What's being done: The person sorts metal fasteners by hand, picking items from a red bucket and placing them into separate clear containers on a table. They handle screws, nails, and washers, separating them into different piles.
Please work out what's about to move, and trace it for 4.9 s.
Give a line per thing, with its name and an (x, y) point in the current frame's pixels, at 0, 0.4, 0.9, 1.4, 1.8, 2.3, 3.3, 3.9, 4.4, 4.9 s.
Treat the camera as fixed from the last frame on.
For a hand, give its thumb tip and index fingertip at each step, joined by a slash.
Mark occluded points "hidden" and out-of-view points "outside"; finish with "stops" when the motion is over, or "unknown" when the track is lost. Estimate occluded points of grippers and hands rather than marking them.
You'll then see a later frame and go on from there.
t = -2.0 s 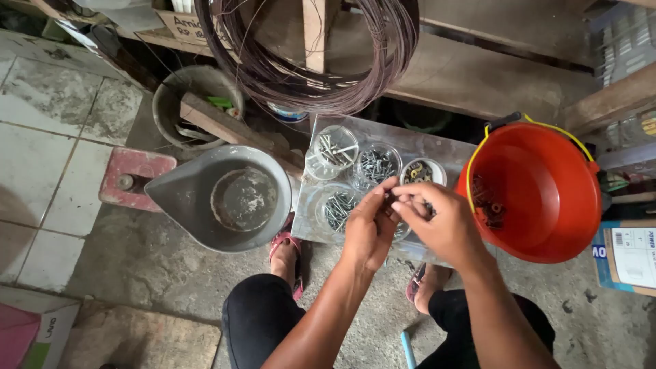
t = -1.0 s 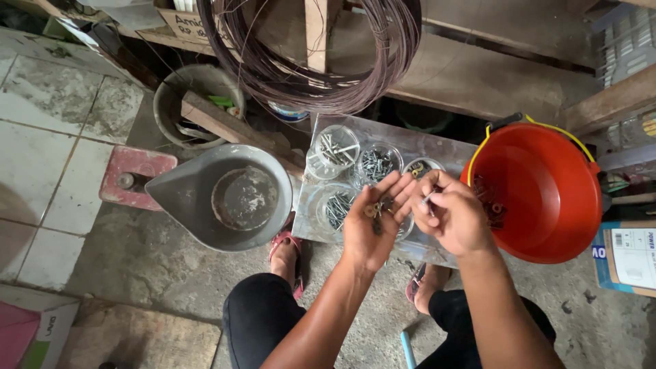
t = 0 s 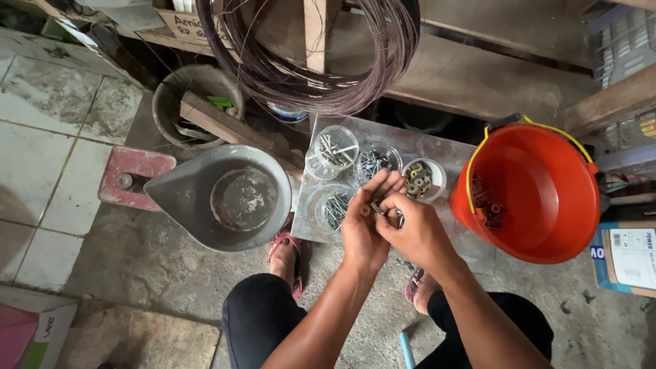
small bunch of short screws: (399, 218) (410, 223) (413, 213) (426, 210) (421, 211) (431, 202) (453, 192) (498, 190) (539, 189) (556, 202)
left hand: (362, 191)/(384, 173) (364, 189)/(385, 170) (376, 199)/(383, 169) (375, 204)/(382, 169) (374, 206)/(381, 168) (348, 188)/(373, 187) (355, 185)/(394, 174) (368, 194)/(376, 182) (408, 177)/(413, 201) (434, 169)/(415, 175)
right hand: (374, 220)/(380, 212) (395, 208)/(387, 208) (417, 199)/(403, 209) (422, 182)/(412, 203) (384, 205)/(382, 192) (403, 207)/(396, 199) (426, 183)/(419, 181) (480, 175)/(469, 170) (513, 175)/(501, 171) (529, 186)/(517, 184)

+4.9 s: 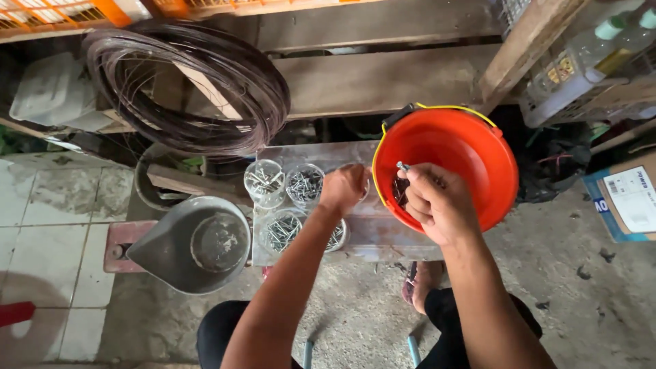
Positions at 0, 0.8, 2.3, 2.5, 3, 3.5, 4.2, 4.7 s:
small bunch of short screws: (438, 181) (432, 185) (342, 219) (341, 219) (346, 214) (397, 184) (370, 199) (326, 212)
left hand: (373, 173)/(361, 183) (373, 182)/(365, 186) (312, 218)/(311, 208) (311, 216)/(305, 207) (315, 215)/(310, 213) (345, 193)/(339, 193) (322, 194)/(324, 181) (282, 197)/(282, 190)
right hand: (409, 173)/(401, 174) (405, 178)/(400, 181) (314, 215)/(313, 215) (312, 217)/(312, 216) (318, 211)/(317, 211) (370, 174)/(365, 174) (343, 198)/(340, 198) (328, 185)/(306, 198)

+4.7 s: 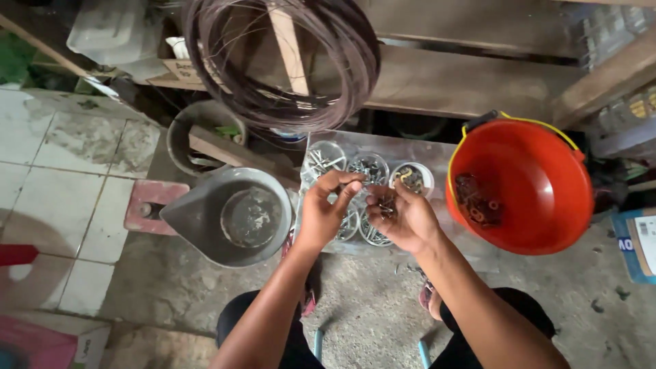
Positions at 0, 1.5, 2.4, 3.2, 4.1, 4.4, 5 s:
red bucket with yellow handle: (520, 187) (520, 187) (520, 187) (520, 187) (481, 245) (476, 240) (483, 238)
small bunch of short screws: (387, 206) (380, 169) hidden hidden hidden hidden hidden
left hand: (363, 183)/(363, 176) (311, 165)/(326, 158) (323, 169)/(336, 163) (485, 220)/(456, 211) (436, 282)/(430, 261) (426, 274)/(423, 254) (427, 269)/(424, 246)
right hand: (395, 179)/(368, 188) (397, 151)/(375, 149) (378, 184)/(369, 171) (518, 246)/(513, 229) (472, 243)/(459, 204) (457, 242)/(450, 207) (459, 244)/(468, 216)

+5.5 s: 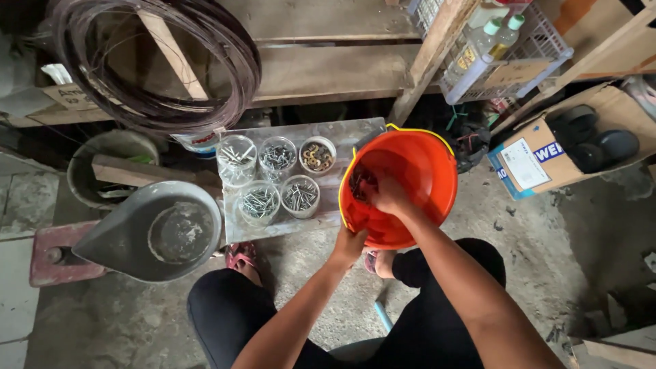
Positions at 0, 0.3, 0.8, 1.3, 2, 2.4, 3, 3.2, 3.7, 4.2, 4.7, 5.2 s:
red bucket with yellow handle: (398, 189) (397, 188) (394, 193) (393, 195) (393, 196) (394, 197) (394, 197) (390, 190) (392, 187) (387, 156) (396, 146) (396, 146)
handful of mixed screws, nails and washers: hidden hidden hidden hidden (364, 197) (364, 198) (364, 197) (378, 195) (412, 173) (416, 157) (418, 154) (411, 150)
left hand: (366, 230)/(357, 208) (365, 229)/(357, 210) (360, 236)/(355, 216) (357, 234)/(353, 217) (356, 235)/(354, 219) (356, 235)/(354, 219) (355, 232)/(353, 219) (357, 228)/(353, 217) (359, 226)/(355, 214) (357, 182)/(343, 183) (346, 176)/(359, 209) (307, 141)/(331, 138)
right hand: (357, 181)/(369, 169) (358, 181)/(363, 175) (349, 195)/(363, 176) (350, 195)/(366, 184) (352, 207)/(365, 197) (351, 198)/(362, 197) (355, 201)/(362, 207) (380, 170)/(373, 183) (412, 151)/(404, 158) (419, 131)/(410, 137) (422, 130)/(411, 134) (417, 128)/(407, 131)

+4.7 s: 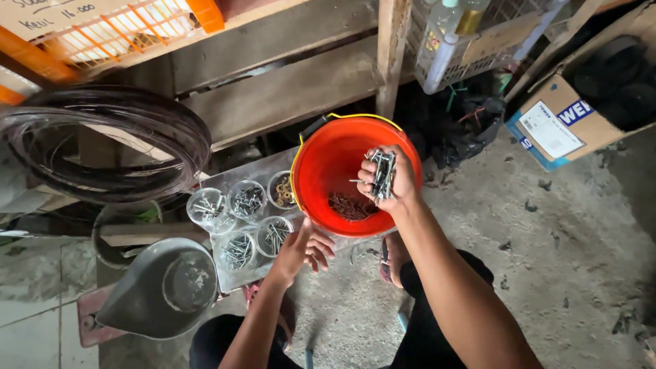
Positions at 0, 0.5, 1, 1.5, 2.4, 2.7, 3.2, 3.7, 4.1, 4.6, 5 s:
handful of mixed screws, nails and washers: (382, 174) (374, 173) (357, 176) (325, 183) (333, 178) (341, 177) (345, 178) (343, 181) (347, 184) (347, 185) (339, 184)
long silver bolt: hidden hidden hidden hidden hidden hidden hidden hidden (367, 161) (371, 156) (378, 149)
left hand: (306, 218)/(333, 244) (247, 199)/(276, 187) (272, 194)/(295, 173) (280, 169)/(307, 159) (308, 152)/(330, 145) (315, 153)/(335, 143) (329, 159)/(343, 152) (332, 163)/(343, 153) (331, 166)/(343, 154) (331, 168)/(341, 157) (323, 163)/(334, 151)
right hand: (381, 147)/(371, 154) (376, 147)/(365, 152) (360, 148)/(348, 154) (336, 153)/(326, 159) (344, 156)/(341, 159) (357, 152)/(355, 149) (355, 148)/(350, 136) (360, 146)/(351, 139) (380, 140)/(374, 132) (376, 159)/(378, 133) (382, 151)/(384, 130)

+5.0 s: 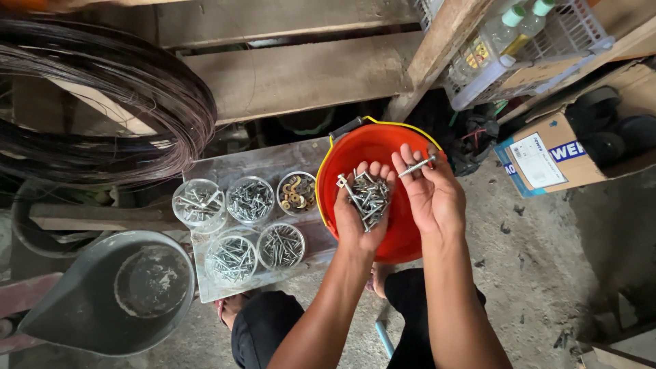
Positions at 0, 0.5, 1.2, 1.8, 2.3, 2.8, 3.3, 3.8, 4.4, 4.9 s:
handful of mixed screws, nails and washers: (368, 198) (332, 195) (226, 218) (157, 256) (151, 262) (137, 268) (156, 259) (208, 242) (273, 251) (283, 258)
long silver bolt: (416, 166) (401, 164) (305, 197) (242, 221) (211, 199) hidden hidden hidden hidden hidden
thin silver screw: (415, 171) (401, 160) (314, 199) hidden hidden (256, 199) (293, 228) hidden hidden hidden
left hand: (353, 171)/(367, 159) (316, 169)/(326, 156) (199, 201)/(204, 183) (121, 242)/(124, 221) (112, 248)/(117, 227) (101, 255)/(101, 233) (123, 244)/(123, 224) (179, 223)/(182, 205) (254, 229)/(264, 213) (260, 229)/(275, 221)
right hand: (421, 168)/(428, 147) (415, 160)/(416, 146) (318, 185)/(318, 172) (248, 204)/(252, 200) (215, 208)/(218, 186) (257, 205)/(241, 179) (295, 220)/(284, 210) (273, 233)/(268, 217) (237, 215)/(225, 210) (237, 255)/(236, 250)

